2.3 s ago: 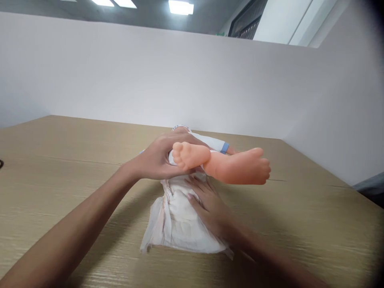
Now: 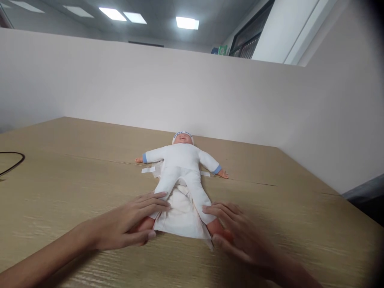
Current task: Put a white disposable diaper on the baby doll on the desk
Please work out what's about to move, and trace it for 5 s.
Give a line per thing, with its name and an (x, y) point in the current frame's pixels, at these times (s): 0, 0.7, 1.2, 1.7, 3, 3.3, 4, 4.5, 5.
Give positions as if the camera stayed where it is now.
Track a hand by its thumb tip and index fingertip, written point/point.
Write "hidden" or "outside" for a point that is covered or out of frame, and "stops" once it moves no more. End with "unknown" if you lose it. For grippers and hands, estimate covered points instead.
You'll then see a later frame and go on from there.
baby doll in white outfit: (181, 163) (182, 172) stops
white disposable diaper: (180, 213) (183, 182) (181, 167) (179, 184) (178, 191) (176, 201) (176, 202) (175, 203) (175, 200)
left hand: (154, 239)/(172, 212) (171, 167)/(176, 167) (180, 144)/(178, 153) (178, 157)/(167, 165) (164, 158)/(164, 157) (207, 183)/(204, 180) (204, 192)/(202, 179) (200, 190)/(204, 169) (200, 177)/(203, 170)
right hand: (213, 238)/(203, 216) (202, 175)/(198, 178) (194, 149)/(191, 155) (196, 161)/(191, 166) (209, 191)/(206, 180) (212, 194)/(212, 195) (216, 190)/(222, 201) (194, 174)/(200, 183) (203, 173)/(203, 185)

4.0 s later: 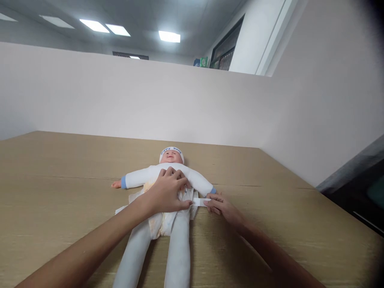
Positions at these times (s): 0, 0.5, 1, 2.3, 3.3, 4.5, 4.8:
white disposable diaper: (163, 216) (162, 218) (161, 214) (163, 207) (161, 209) (164, 206) (165, 205)
left hand: (190, 202)/(188, 188) (186, 200)/(190, 178) (185, 187)/(188, 179) (130, 204)/(121, 207) (141, 178)/(140, 176) (151, 180)/(151, 178) (151, 183)/(147, 191)
right hand: (203, 198)/(209, 208) (179, 184)/(186, 193) (189, 182)/(189, 194) (149, 188)/(147, 179) unknown

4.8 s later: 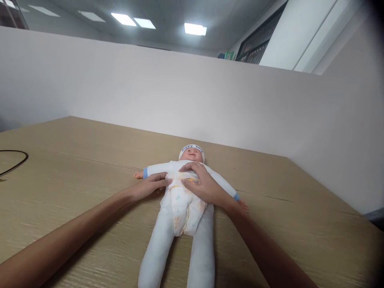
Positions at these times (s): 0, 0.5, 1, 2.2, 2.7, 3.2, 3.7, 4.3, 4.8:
left hand: (173, 179)/(168, 186) (168, 200)/(170, 190) (180, 232)/(166, 226) (174, 228)/(161, 213) (179, 232)/(177, 223) (178, 223)/(179, 217) (177, 221)/(178, 214) (173, 210)/(180, 209) (179, 235)/(178, 218)
right hand: (185, 179)/(182, 172) (200, 218)/(187, 221) (200, 242)/(200, 242) (195, 237)/(205, 226) (194, 237)/(196, 226) (192, 237)/(195, 228) (200, 228)/(201, 229) (196, 222)/(191, 219) (186, 235)/(189, 228)

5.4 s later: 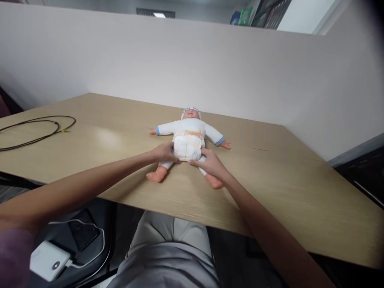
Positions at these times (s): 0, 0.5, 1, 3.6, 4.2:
baby doll in white outfit: (189, 132) (189, 132) (189, 132) (167, 283) (165, 287)
white disposable diaper: (188, 146) (188, 146) (189, 145) outside outside
left hand: (182, 163)/(183, 150) (181, 159)/(179, 154) (178, 147)/(181, 147) outside/(174, 278) outside
right hand: (189, 161)/(193, 158) (191, 157)/(191, 153) (196, 155)/(195, 150) (204, 263)/(200, 269) (207, 245)/(210, 254)

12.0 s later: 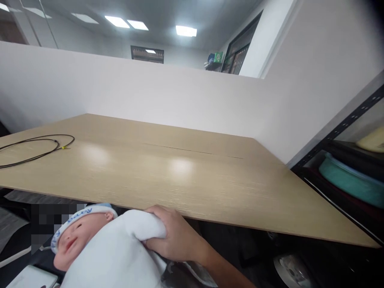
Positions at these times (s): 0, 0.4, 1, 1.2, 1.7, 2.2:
baby doll in white outfit: (114, 264) (168, 225) (183, 162) (181, 153) (180, 146) (181, 145)
right hand: (145, 243)/(140, 219) (206, 193)/(204, 184) (202, 156)/(204, 159) (199, 149)/(201, 152) (196, 144)/(198, 144) (204, 151)/(206, 148)

